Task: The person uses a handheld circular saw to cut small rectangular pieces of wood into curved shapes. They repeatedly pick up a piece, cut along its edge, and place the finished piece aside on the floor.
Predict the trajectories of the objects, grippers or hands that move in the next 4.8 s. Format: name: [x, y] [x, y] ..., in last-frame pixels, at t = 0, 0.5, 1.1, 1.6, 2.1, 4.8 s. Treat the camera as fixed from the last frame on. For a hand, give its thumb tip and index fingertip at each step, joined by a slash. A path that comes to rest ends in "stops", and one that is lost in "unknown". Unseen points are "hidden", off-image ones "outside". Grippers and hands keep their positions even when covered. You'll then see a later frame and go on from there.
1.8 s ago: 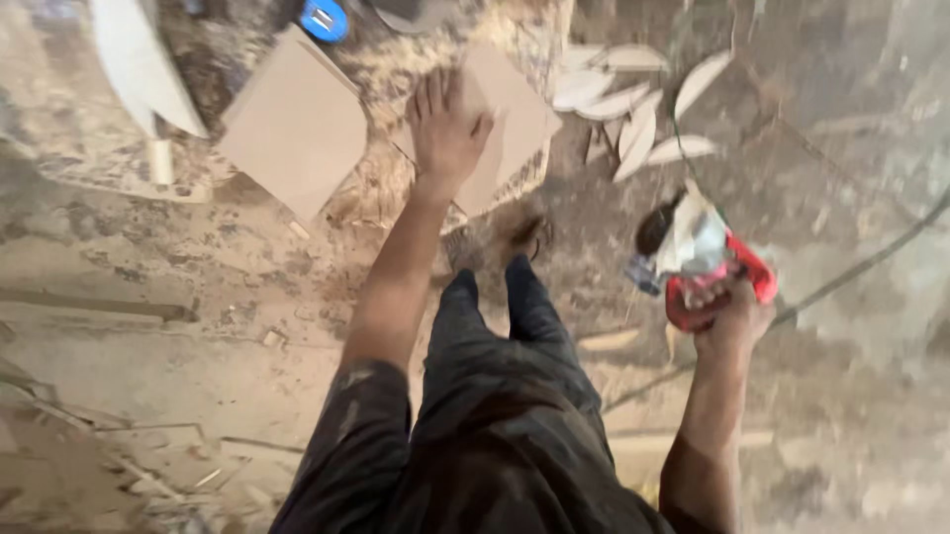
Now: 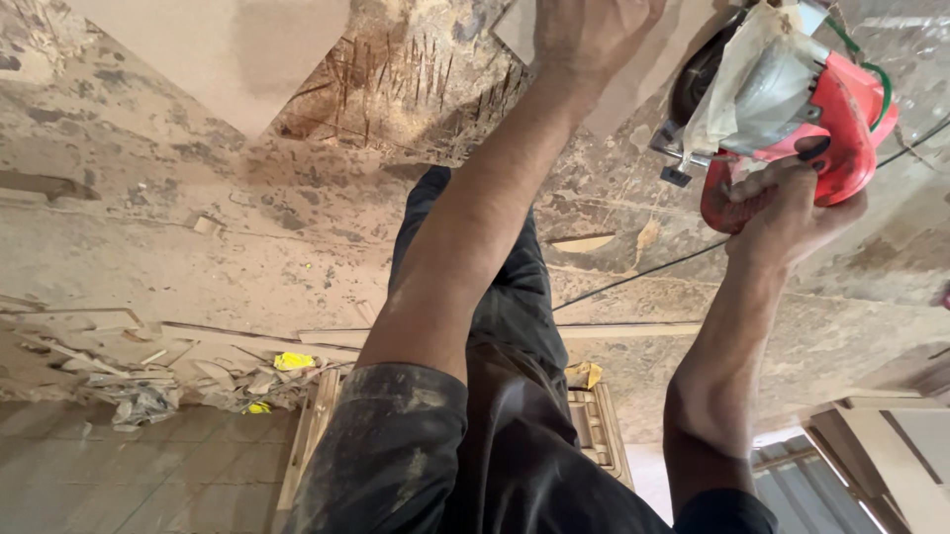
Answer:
red circular saw: [775, 111] [774, 100] [766, 85] [778, 73] [791, 56] [754, 121]
right hand: [801, 158]/[814, 147] [802, 149]/[804, 145] [790, 136]/[797, 124] [805, 128]/[813, 116] [814, 111]/[820, 100] [785, 171]/[788, 156]

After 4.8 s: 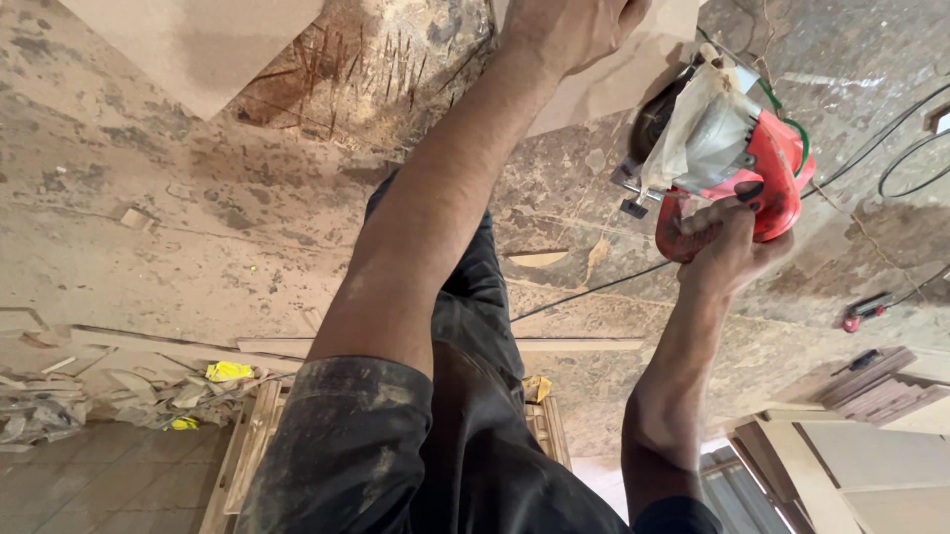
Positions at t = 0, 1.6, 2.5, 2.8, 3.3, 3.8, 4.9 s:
red circular saw: [715, 153] [737, 128] [760, 93] [789, 78] [819, 187] [847, 181] [808, 230]
tan MDF board: hidden [607, 17] [601, 13] [602, 15] [580, 23] outside outside
right hand: [741, 200]/[744, 187] [768, 181]/[765, 174] [783, 137]/[788, 124] [814, 119]/[823, 99] [849, 209]/[850, 194] [907, 181]/[906, 175] [838, 257]/[839, 253]

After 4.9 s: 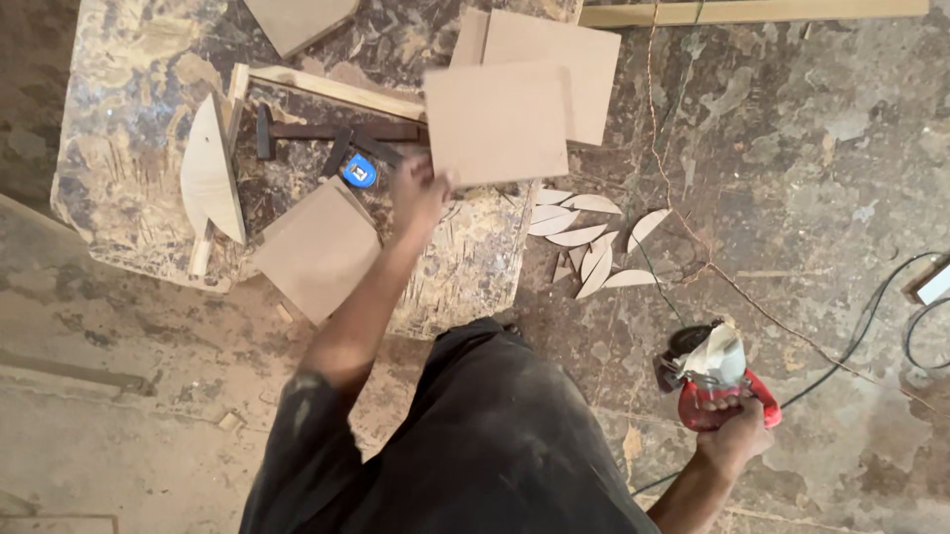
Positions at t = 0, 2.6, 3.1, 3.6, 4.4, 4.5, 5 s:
red circular saw: [712, 375] [601, 345] [598, 342] [598, 336] [605, 330] stops
tan MDF board: [497, 123] [493, 285] [490, 281] [486, 276] stops
left hand: [453, 174]/[440, 162] [535, 267]/[519, 271] unknown
right hand: [743, 393]/[742, 390] [611, 372]/[615, 365] [612, 370]/[614, 368] [611, 368]/[615, 365] [622, 362]/[626, 357] [623, 362]/[629, 355] [630, 360]/[633, 352]

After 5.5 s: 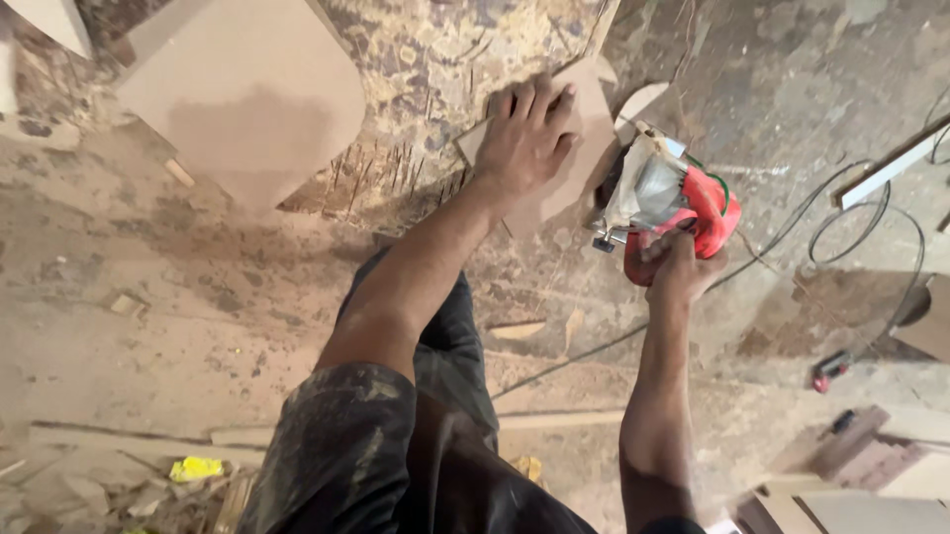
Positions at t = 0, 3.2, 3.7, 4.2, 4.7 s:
red circular saw: [663, 205] [640, 248] [644, 243] [654, 239] [665, 226]
right hand: [679, 231]/[678, 229] [660, 289]/[657, 289] [667, 283]/[669, 280] [679, 278]/[678, 274] [697, 266]/[695, 255]

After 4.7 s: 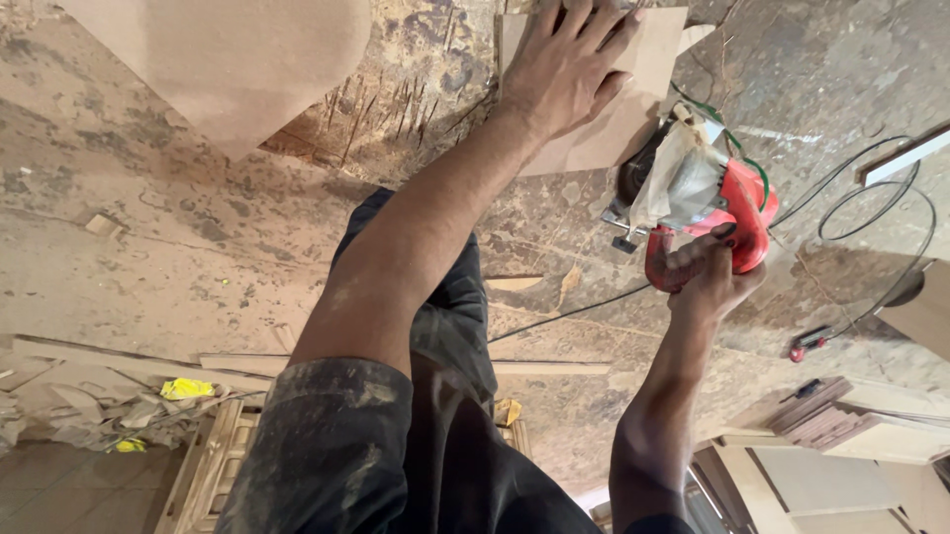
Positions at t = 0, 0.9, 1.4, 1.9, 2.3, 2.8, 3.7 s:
red circular saw: [693, 193] [702, 180] [718, 249] [749, 239] [800, 207] [809, 234] [741, 300]
tan MDF board: [586, 92] [574, 93] [553, 122] [401, 80] outside [213, 23] [213, 23]
left hand: [625, 76]/[631, 11] [607, 75]/[602, 10] [525, 189]/[541, 101] [383, 119]/[383, 64] [337, 58]/outside outside [512, 24]/[502, 3]
right hand: [720, 241]/[721, 229] [724, 218]/[733, 205] [742, 275]/[739, 273] [790, 244]/[775, 227] [851, 230]/[828, 181] [841, 262]/[833, 254] [759, 326]/[747, 337]

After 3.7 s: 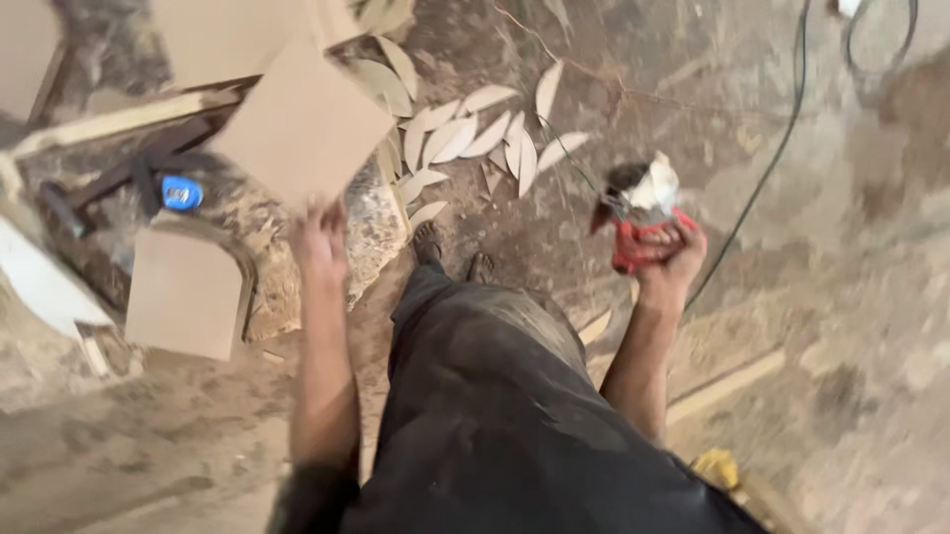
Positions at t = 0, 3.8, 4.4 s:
red circular saw: [646, 212] [486, 206] [488, 198]
tan MDF board: [303, 129] [398, 197] [395, 189]
left hand: [321, 198]/[319, 192] [399, 174]/[379, 164] [405, 170]/[371, 149]
right hand: [680, 219]/[681, 234] [512, 224]/[514, 217] [514, 214]/[515, 207]

